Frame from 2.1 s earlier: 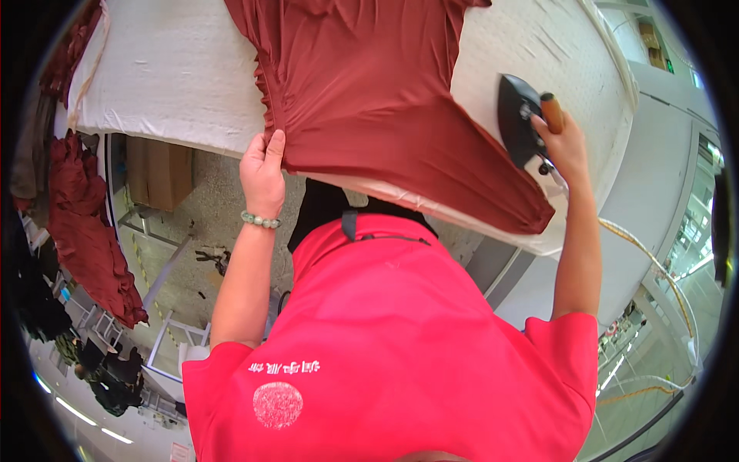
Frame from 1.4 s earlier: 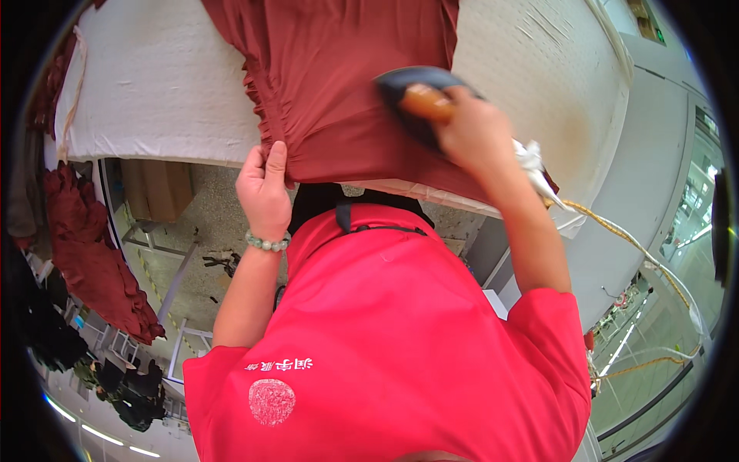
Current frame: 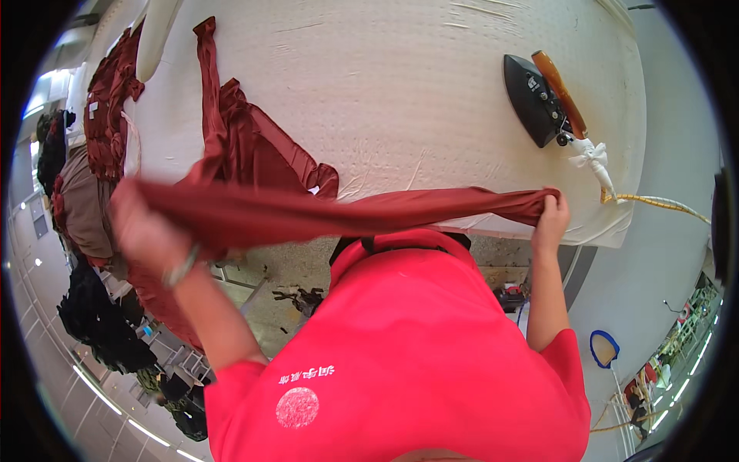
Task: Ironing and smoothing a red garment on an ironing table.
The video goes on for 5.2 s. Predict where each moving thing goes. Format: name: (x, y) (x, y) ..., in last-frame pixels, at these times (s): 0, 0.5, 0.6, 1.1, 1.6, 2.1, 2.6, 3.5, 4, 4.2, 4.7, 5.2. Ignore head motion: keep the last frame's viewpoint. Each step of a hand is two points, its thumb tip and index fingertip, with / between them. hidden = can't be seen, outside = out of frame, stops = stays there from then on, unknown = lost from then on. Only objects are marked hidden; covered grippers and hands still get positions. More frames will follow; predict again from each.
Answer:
black steam iron with wooden handle: (540, 99) (540, 99) (540, 99) (427, 120) (454, 169) (479, 147) (566, 118) (562, 97) stops
dark red long-sleeved blouse: (271, 191) (340, 125) (346, 121) (330, 117) (339, 111) (341, 119) (271, 130) (270, 142) (239, 149) (235, 159) (322, 62) (332, 61)
left hand: (137, 197)/(134, 180) (351, 44)/(338, 45) (353, 44)/(337, 47) (352, 32)/(338, 38) (337, 14)/(343, 18) (308, 6)/(316, 8) (471, 434)/(498, 459) (191, 449)/outside (221, 111)/(215, 96) (205, 124)/(202, 114) (224, 94)/(221, 78) (202, 108)/(194, 96)
right hand: (549, 197)/(545, 188) (563, 140)/(586, 122) (554, 114)/(578, 95) (454, 130)/(461, 102) (470, 185)/(484, 160) (481, 175)/(498, 157) (571, 109)/(581, 118) (390, 73)/(409, 48) (432, 131)/(437, 124) (569, 159)/(573, 148) (453, 60)/(460, 38) (437, 157)/(445, 135)

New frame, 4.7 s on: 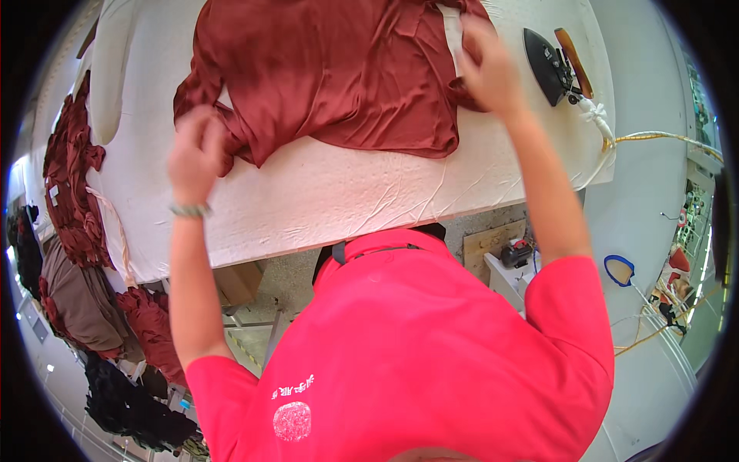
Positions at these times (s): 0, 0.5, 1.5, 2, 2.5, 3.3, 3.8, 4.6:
dark red long-sleeved blouse: (335, 72) (328, 70) (338, 90) (335, 96) (324, 98) (304, 32) (448, 6) (357, 179)
left hand: (218, 130)/(208, 112) (184, 154)/(171, 142) (202, 199)/(202, 188) (206, 197)/(211, 193) (235, 199)/(224, 185) (116, 182)/(119, 159) unknown
right hand: (463, 52)/(466, 30) (456, 145)/(459, 122) (507, 173)/(506, 168) (463, 167)/(462, 160) (485, 149)/(484, 138) (647, 104)/(641, 90) unknown

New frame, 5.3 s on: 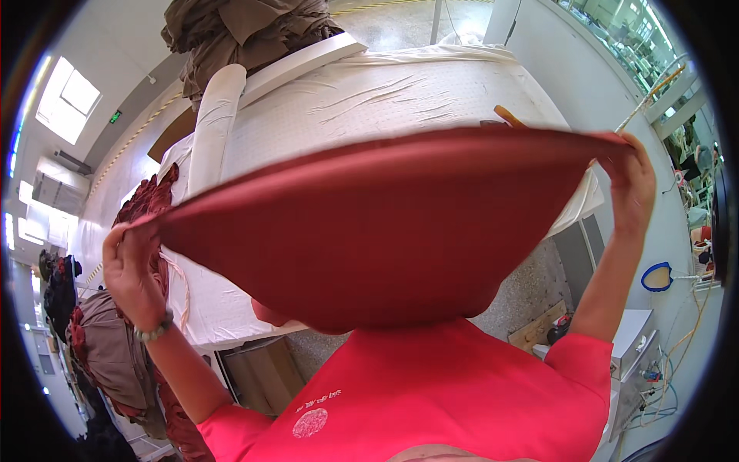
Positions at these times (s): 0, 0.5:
dark red long-sleeved blouse: (375, 231) (395, 211)
left hand: (121, 238)/(119, 223) (197, 172)/(206, 171)
right hand: (636, 155)/(623, 132) (555, 85)/(544, 84)

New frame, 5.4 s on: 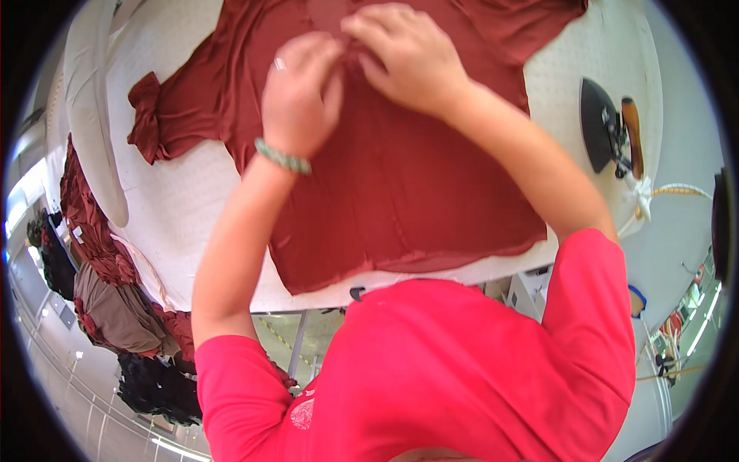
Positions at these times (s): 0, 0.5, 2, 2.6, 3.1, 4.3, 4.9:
dark red long-sleeved blouse: (393, 156) (392, 177) (419, 203) (405, 205) (384, 209) (390, 187) (369, 188)
left hand: (340, 76)/(342, 53) (397, 276)/(405, 260) (404, 262)/(402, 263) (374, 269)/(363, 261) (268, 286)/(270, 284) (336, 151)/(333, 126) (367, 46)/(359, 34)
right hand: (370, 60)/(357, 32) (415, 274)/(415, 261) (553, 222)/(552, 224) (440, 252)/(448, 239) (414, 259)/(429, 247) (414, 257)/(428, 255) (425, 276)/(417, 268)

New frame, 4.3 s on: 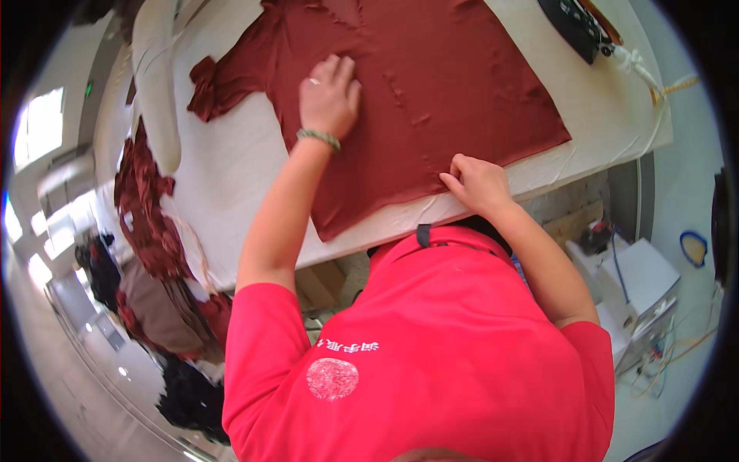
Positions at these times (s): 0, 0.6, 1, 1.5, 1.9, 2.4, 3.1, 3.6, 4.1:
dark red long-sleeved blouse: (404, 104) (388, 112) (391, 112) (392, 110) (387, 111) (394, 110) (381, 71) (375, 64) (376, 62)
left hand: (355, 83)/(349, 63) (364, 13)/(359, 10) (361, 17)/(362, 13) (360, 27)/(349, 25) (360, 28)/(339, 25) (359, 32)/(346, 18) (313, 23)/(312, 8) outside outside
right hand: (445, 177)/(459, 175) (460, 197)/(453, 196) (449, 195)/(446, 196) (440, 189)/(435, 198) (442, 189)/(437, 201) (446, 193)/(450, 206) (376, 32)/outside (345, 79)/(348, 32) unknown

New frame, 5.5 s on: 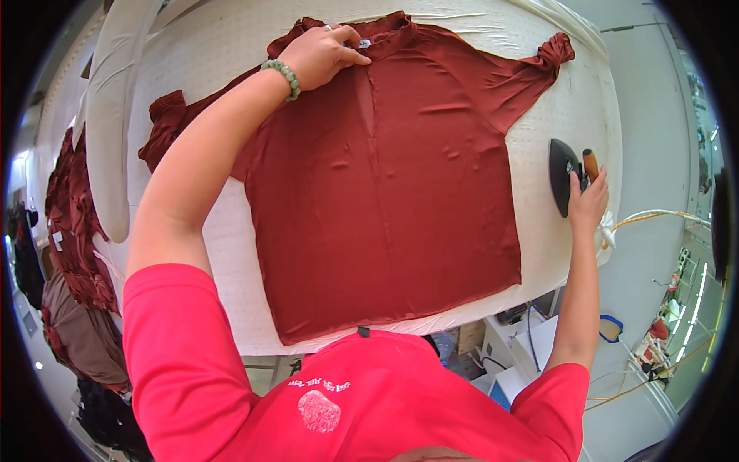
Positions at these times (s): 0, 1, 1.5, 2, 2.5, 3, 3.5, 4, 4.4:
black steam iron with wooden handle: (569, 176) (391, 107) (387, 101) (406, 159) (402, 162) (394, 237) (409, 271) (444, 296) (466, 290)
dark red long-sleeved blouse: (381, 185) (383, 195) (378, 196) (377, 200) (375, 205) (371, 198) stops
right hand: (578, 172)/(601, 170) (396, 98)/(415, 86) (389, 88)/(408, 80) (422, 160)/(431, 139) (420, 171)/(428, 139) (415, 264)/(416, 234) (421, 300)/(425, 274) (445, 316)/(465, 290) (474, 299)/(493, 269)

